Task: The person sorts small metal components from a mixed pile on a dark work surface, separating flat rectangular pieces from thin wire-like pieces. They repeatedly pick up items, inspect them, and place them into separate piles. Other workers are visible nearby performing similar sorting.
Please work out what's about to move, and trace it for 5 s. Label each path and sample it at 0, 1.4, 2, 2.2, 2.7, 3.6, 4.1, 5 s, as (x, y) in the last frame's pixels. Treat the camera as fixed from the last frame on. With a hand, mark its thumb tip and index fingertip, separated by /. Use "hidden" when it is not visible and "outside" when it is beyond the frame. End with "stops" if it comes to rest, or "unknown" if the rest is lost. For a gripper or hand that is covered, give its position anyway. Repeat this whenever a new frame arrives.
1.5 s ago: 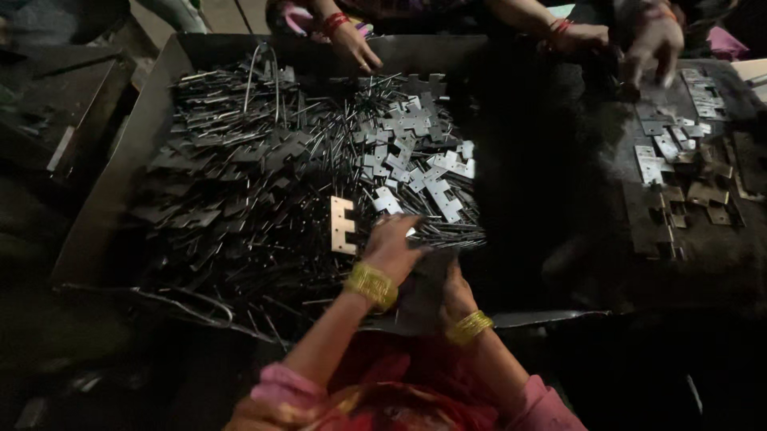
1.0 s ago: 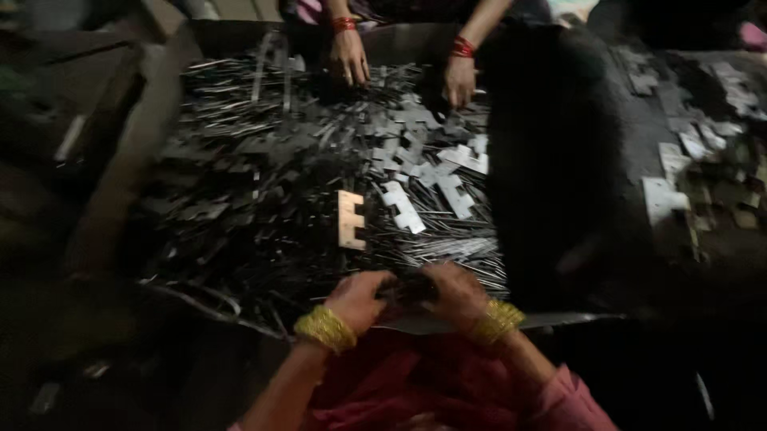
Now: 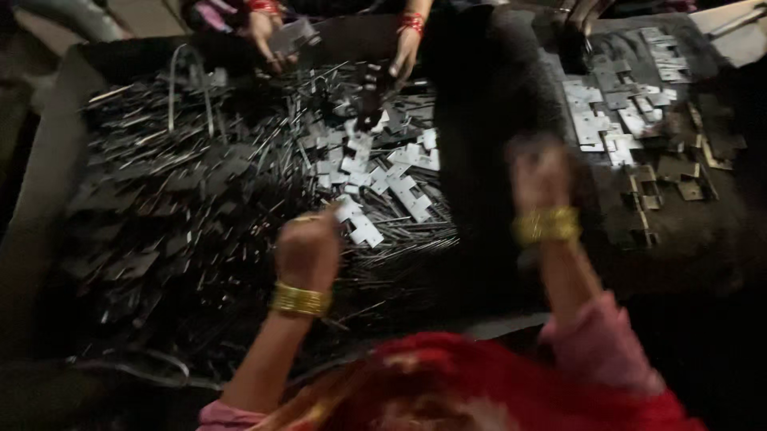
shiny E-shaped hinge plate: (314, 217) (465, 257) hidden hidden hidden hidden hidden hidden
dull notched hinge plate: hidden hidden (285, 326) (303, 313) (382, 273) (354, 311) (449, 250) (582, 116)
left hand: (330, 215)/(329, 229) (400, 206)/(394, 201) (261, 337)/(257, 341) (279, 320)/(279, 320) (360, 279)/(356, 266) (343, 282)/(342, 271) (193, 234)/(183, 261) (338, 278)/(345, 277)
right hand: (521, 152)/(528, 146) (481, 236)/(473, 240) (461, 189)/(462, 186) (461, 185)/(461, 185) (419, 261)/(411, 259) (394, 316)/(390, 309) (467, 268)/(469, 261) (421, 283)/(399, 248)

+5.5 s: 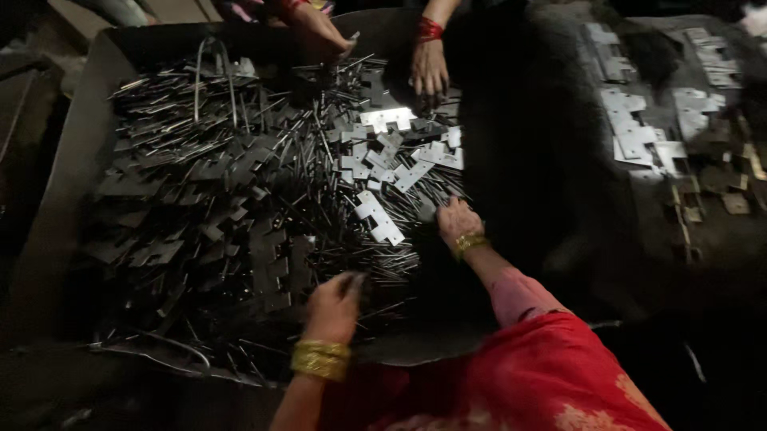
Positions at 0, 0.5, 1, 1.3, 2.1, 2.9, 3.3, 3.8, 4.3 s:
silver notched hinge plate: (379, 218) (377, 218) (416, 277) (387, 287) (666, 97) (665, 110) (665, 110) (665, 110) hidden
gray notched hinge plate: (300, 266) (300, 266) (300, 266) (300, 266) hidden hidden hidden (501, 250) (416, 303)
left hand: (360, 279)/(361, 279) (385, 236)/(366, 231) (420, 287)/(408, 272) (376, 298)/(376, 284) (295, 247)/(292, 243) (373, 292)/(374, 278) (417, 189)/(417, 172) (389, 216)/(397, 213) (422, 271)/(423, 240)
right hand: (444, 216)/(443, 212) (462, 213)/(464, 207) (456, 251)/(441, 254) (411, 258)/(414, 240) (683, 84)/(694, 105) (434, 190)/(435, 184) (474, 197)/(470, 194) (499, 233)/(491, 228) (444, 255)/(405, 257)

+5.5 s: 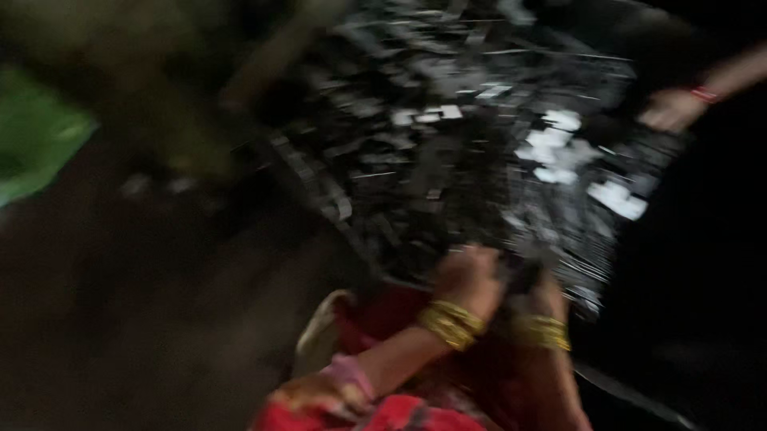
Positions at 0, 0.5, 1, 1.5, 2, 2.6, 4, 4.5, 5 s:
gray notched hinge plate: (521, 281) (512, 282) (492, 288) (580, 315) outside outside outside hidden hidden
dark notched hinge plate: (429, 174) (429, 174) (429, 174) hidden hidden (490, 249) (568, 294) hidden hidden
left hand: (500, 277)/(491, 264) (488, 282)/(480, 260) (481, 285)/(489, 270) (420, 203)/(413, 179) (446, 235)/(447, 205) (500, 233)/(493, 198) (569, 187)/(567, 175) (531, 267)/(523, 229) (498, 278)/(509, 256)
right hand: (545, 263)/(522, 265) (534, 264)/(515, 258) (506, 293)/(516, 272) (573, 335)/(582, 327) outside (634, 292)/(658, 244) (583, 272)/(567, 269) (532, 249)/(514, 250) unknown

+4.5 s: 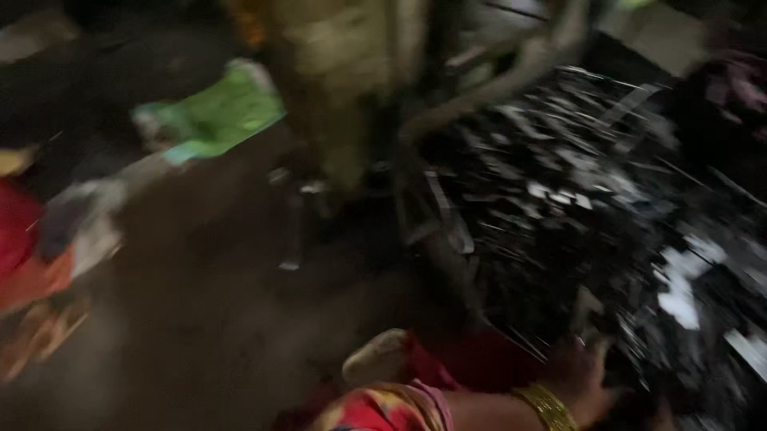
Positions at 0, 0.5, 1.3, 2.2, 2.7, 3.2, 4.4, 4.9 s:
steel hinge plate with holes: hidden hidden hidden (587, 390) (591, 322) outside (636, 400) outside
left hand: (649, 396)/(647, 352) (603, 391)/(619, 374) (542, 207)/(525, 210) (586, 367)/(593, 344) (607, 331)/(605, 316) outside (667, 378)/(677, 379) (691, 313)/(674, 307)

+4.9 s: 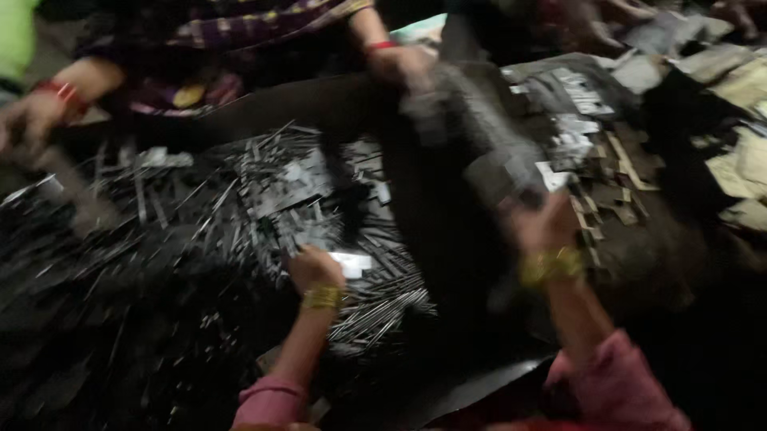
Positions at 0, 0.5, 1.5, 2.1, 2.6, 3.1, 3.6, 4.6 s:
gray hinge plate with holes: hidden (365, 272) (365, 272) (363, 278) (376, 326) (280, 408) (366, 329) (527, 162)
left hand: (325, 241)/(318, 247) (189, 294)/(192, 292) (336, 311)/(338, 293) (370, 285)/(367, 287) (356, 314)/(349, 306) (283, 428)/(279, 403) (149, 323)/(151, 346) (349, 363)/(343, 363)
right hand: (510, 198)/(546, 183) (463, 207)/(475, 182) (389, 253)/(379, 244) (408, 226)/(404, 209) (404, 296)/(382, 305) (308, 366)/(308, 327) (388, 333)/(389, 314) (376, 336)/(385, 295)

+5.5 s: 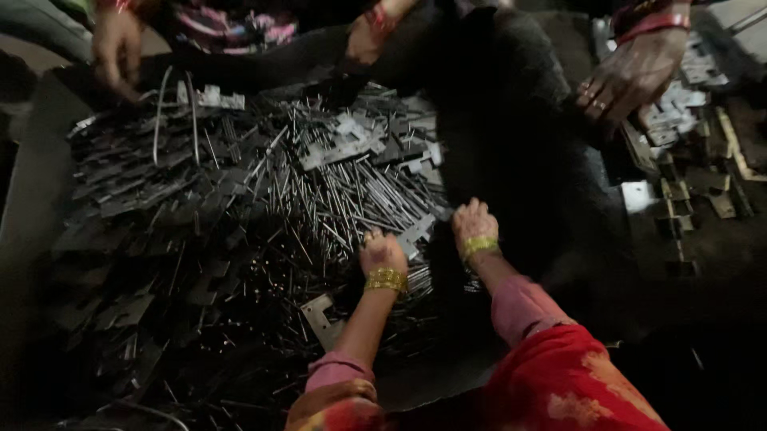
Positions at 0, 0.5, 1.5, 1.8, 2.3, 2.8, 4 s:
brassy E-shaped hinge plate: (324, 323) (324, 323) (324, 323) (324, 323) (358, 320) hidden hidden
silver hinge plate with holes: (413, 236) (361, 251) (358, 406) (471, 261) (554, 160) hidden hidden
left hand: (398, 248)/(388, 240) (365, 253)/(360, 242) (338, 417)/(338, 395) (310, 319)/(327, 289) (321, 315)/(331, 303) (350, 309)/(348, 313) (422, 157)/(419, 157)
right hand: (461, 216)/(463, 208) (450, 236)/(454, 231) (377, 394)/(361, 358) (492, 283)/(491, 261) (532, 162)/(552, 145) (390, 309)/(381, 312) (456, 190)/(462, 186)

